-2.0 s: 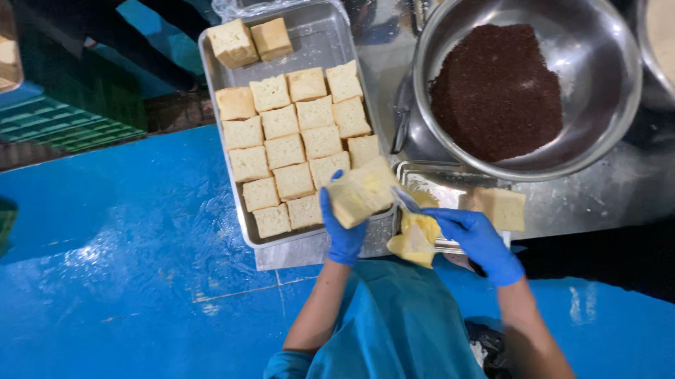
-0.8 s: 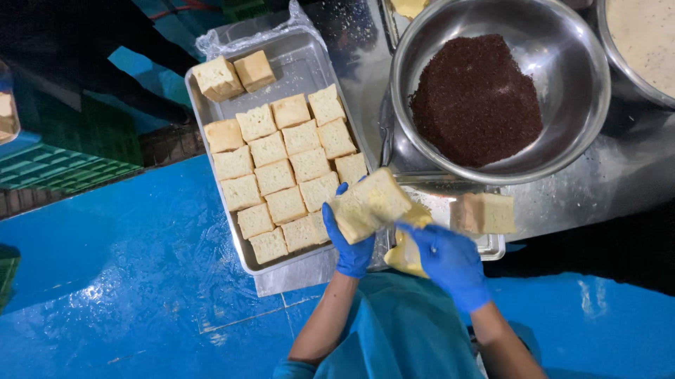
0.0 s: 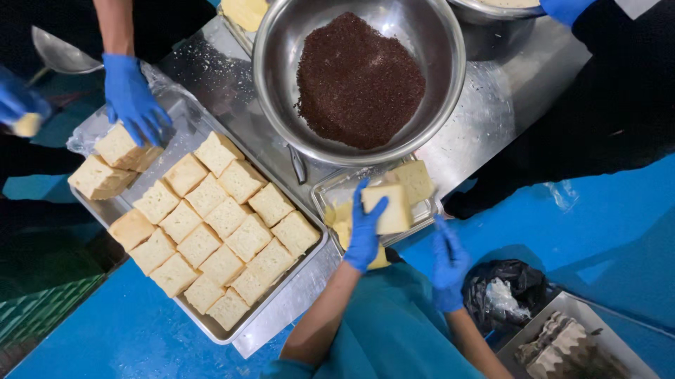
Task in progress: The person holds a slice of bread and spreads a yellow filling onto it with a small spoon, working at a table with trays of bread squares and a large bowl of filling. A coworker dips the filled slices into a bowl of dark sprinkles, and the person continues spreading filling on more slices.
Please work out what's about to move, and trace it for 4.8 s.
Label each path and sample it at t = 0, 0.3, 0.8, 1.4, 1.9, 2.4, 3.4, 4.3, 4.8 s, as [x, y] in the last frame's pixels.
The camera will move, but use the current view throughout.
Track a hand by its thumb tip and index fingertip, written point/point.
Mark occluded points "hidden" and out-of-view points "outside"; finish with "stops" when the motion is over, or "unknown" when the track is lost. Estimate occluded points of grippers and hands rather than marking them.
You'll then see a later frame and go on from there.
small metal spoon: [436, 211] [467, 175] [443, 179] [413, 185] [403, 192] [337, 219] [363, 197] hidden hidden
pale sliced bread block: [386, 208] [447, 164] [318, 170] stops
pale sliced bread block: [272, 260] [272, 260] [272, 260] [272, 260] [279, 261] [279, 282] [290, 285] [276, 298] [275, 295]
left hand: [382, 201]/[367, 181] [429, 170]/[405, 152] [351, 208]/[327, 198] [307, 266]/[274, 245] [291, 264]/[274, 240] [294, 273]/[273, 258] [274, 299]/[275, 268] [258, 316]/[259, 287] [258, 313]/[260, 284]
right hand: [436, 235]/[438, 218] [463, 206]/[467, 189] [469, 201]/[471, 182] [415, 222]/[411, 200] [406, 228]/[405, 206] [351, 251]/[342, 231] [372, 211]/[362, 198] [357, 200]/[347, 204] [361, 205]/[361, 205]

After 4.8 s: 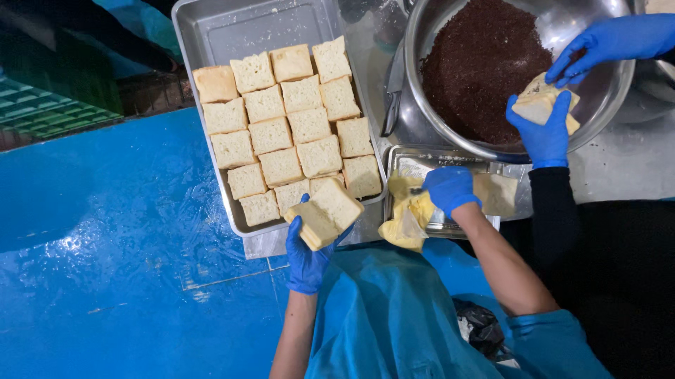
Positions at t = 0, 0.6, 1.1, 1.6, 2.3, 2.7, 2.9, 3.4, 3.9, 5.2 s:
small metal spoon: hidden [423, 180] [407, 200] [391, 200] [390, 221] [396, 213] [399, 210] [404, 203] [378, 225] hidden
pale sliced bread block: [324, 214] [333, 212] [343, 207] [342, 203] [353, 203] [343, 203] [336, 204] [333, 206] [351, 207] [322, 209]
left hand: [298, 220]/[305, 198] [308, 217]/[314, 196] [317, 210]/[320, 188] [318, 207]/[318, 184] [335, 203]/[330, 180] [321, 206]/[321, 183] [316, 210]/[315, 186] [312, 210]/[311, 188] [336, 205]/[331, 182] [293, 212]/[307, 189]
right hand: [429, 182]/[426, 183] [445, 186]/[432, 178] [423, 203]/[412, 199] [420, 217]/[408, 205] [428, 230]/[404, 214] [439, 194]/[425, 188] [439, 187]/[426, 181] [431, 209]/[418, 204] [415, 230]/[385, 219] [432, 190]/[419, 185]

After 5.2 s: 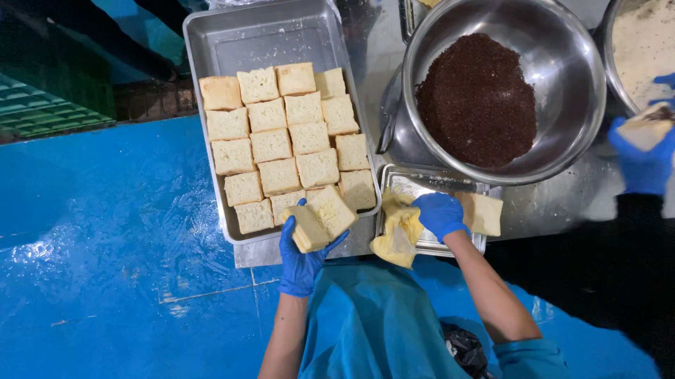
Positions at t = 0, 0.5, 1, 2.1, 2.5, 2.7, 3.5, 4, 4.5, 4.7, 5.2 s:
small metal spoon: hidden [390, 216] [357, 221] [398, 217] [392, 210] [368, 220] [476, 260] [514, 247] [542, 231] [535, 217] [505, 215]
pale sliced bread block: [319, 219] [329, 214] [338, 210] [314, 205] [336, 202] [367, 198] [429, 208] [492, 212] [502, 209] stops
left hand: [290, 220]/[304, 199] [306, 215]/[310, 195] [301, 213]/[319, 187] [274, 208]/[296, 185] [298, 202]/[316, 180] [330, 193]/[347, 172] [433, 198]/[426, 181] [502, 197]/[477, 171] [386, 196]/[386, 173] [370, 212]/[385, 183] [379, 193]/[389, 195]
right hand: [423, 207]/[411, 202] [416, 225]/[403, 218] [386, 243]/[365, 231] [412, 223]/[401, 219] [418, 225]/[406, 216] [416, 247]/[391, 225] [483, 290]/[481, 277] [508, 275]/[511, 264] [523, 257]/[530, 242] [515, 245]/[522, 229] [489, 245]/[495, 228]

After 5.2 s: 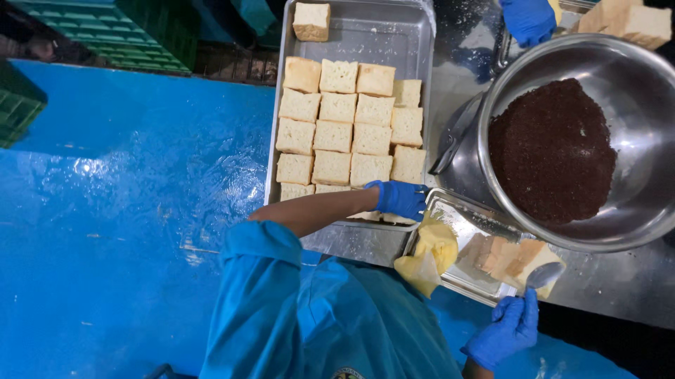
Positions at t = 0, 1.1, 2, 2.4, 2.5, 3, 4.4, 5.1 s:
small metal spoon: [543, 277] [458, 228] [449, 226] [453, 239] hidden hidden [413, 272] [431, 229]
sliced bread block with crust end: [402, 208] [411, 226] [408, 243] [367, 239] [368, 241] [369, 236] [386, 229] [373, 219]
left hand: [418, 213]/[426, 218] [390, 223]/[388, 201] [394, 236]/[400, 213] [362, 234]/[352, 216] [361, 236]/[352, 218] [350, 230]/[358, 215] [374, 225]/[372, 203] [350, 215]/[355, 196]
right hand: [516, 301]/[528, 286] [407, 249]/[429, 228] [426, 252]/[434, 237] [465, 253]/[457, 240] [465, 248]/[458, 238] [455, 243]/[445, 237] [437, 290]/[425, 270] [449, 238]/[438, 231]

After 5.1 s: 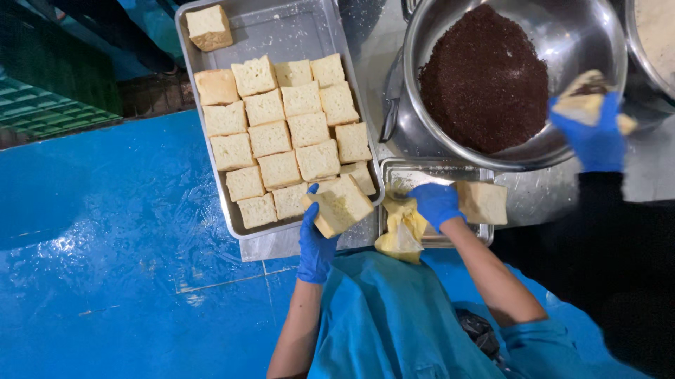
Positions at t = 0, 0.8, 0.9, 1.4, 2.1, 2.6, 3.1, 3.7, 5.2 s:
small metal spoon: [401, 193] [357, 221] [361, 237] [344, 220] [398, 227] [372, 237] [389, 201] [473, 214] [499, 211]
sliced bread block with crust end: [337, 204] [352, 199] [344, 200] [356, 205] [342, 205] [355, 199] [376, 204] [418, 211] [500, 194]
left hand: [314, 208]/[314, 187] [316, 203]/[329, 181] [309, 205]/[323, 181] [311, 212]/[325, 183] [303, 210]/[315, 184] [318, 205]/[333, 179] [338, 204]/[346, 185] [399, 202]/[396, 184] [312, 173]/[278, 139]
right hand: [420, 195]/[409, 192] [403, 240]/[376, 222] [396, 245]/[370, 229] [386, 246]/[364, 231] [428, 223]/[412, 221] [408, 245]/[381, 229] [428, 241]/[409, 224] [453, 240]/[453, 227] [473, 223]/[470, 206]

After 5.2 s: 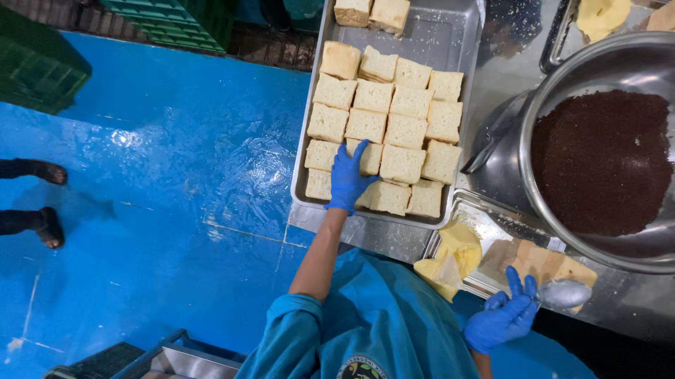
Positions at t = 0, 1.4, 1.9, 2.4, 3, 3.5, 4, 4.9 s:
small metal spoon: [561, 295] [465, 218] hidden hidden [446, 245] [431, 230] [467, 243] [452, 245]
pale sliced bread block: [364, 157] [420, 231] [378, 228] [384, 230] [395, 214] [403, 217] [393, 213] [396, 210]
left hand: [384, 175]/[369, 131] [410, 233]/[413, 213] [369, 228]/[364, 204] [373, 228]/[371, 206] [389, 216]/[383, 191] [399, 218]/[395, 191] [383, 213]/[382, 190] [380, 204]/[384, 189]
right hand: [529, 295]/[529, 276] [447, 244]/[453, 228] [485, 252]/[475, 244] [486, 250]/[480, 244] [477, 266]/[460, 249] [463, 266]/[443, 236] [490, 273]/[476, 256] [475, 265]/[462, 253]

